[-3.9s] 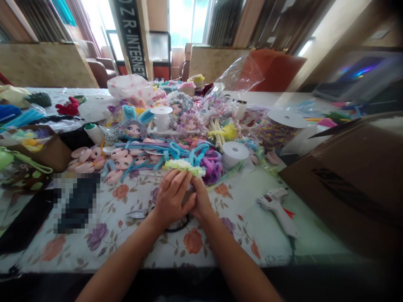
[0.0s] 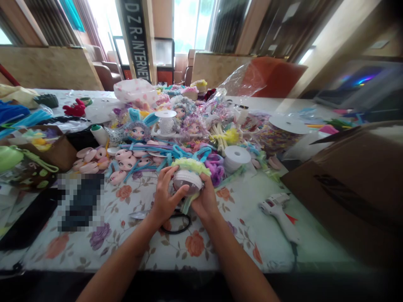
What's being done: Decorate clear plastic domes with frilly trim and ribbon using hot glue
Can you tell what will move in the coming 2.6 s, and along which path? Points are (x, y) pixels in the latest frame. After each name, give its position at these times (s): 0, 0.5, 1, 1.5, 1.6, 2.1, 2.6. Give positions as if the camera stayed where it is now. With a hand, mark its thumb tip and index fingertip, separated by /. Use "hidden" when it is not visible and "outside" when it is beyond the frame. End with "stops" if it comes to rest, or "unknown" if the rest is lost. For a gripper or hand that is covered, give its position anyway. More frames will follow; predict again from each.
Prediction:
left hand: (185, 184)/(178, 167) (184, 191)/(188, 177) (184, 189)/(182, 176) (175, 183)/(174, 169) (175, 184)/(176, 174) (172, 181)/(173, 168) (177, 190)/(176, 173)
right hand: (199, 171)/(193, 168) (193, 176)/(190, 173) (196, 174)/(190, 172) (194, 174)/(190, 171) (198, 172)/(190, 170) (202, 170)/(188, 170) (194, 181)/(187, 172)

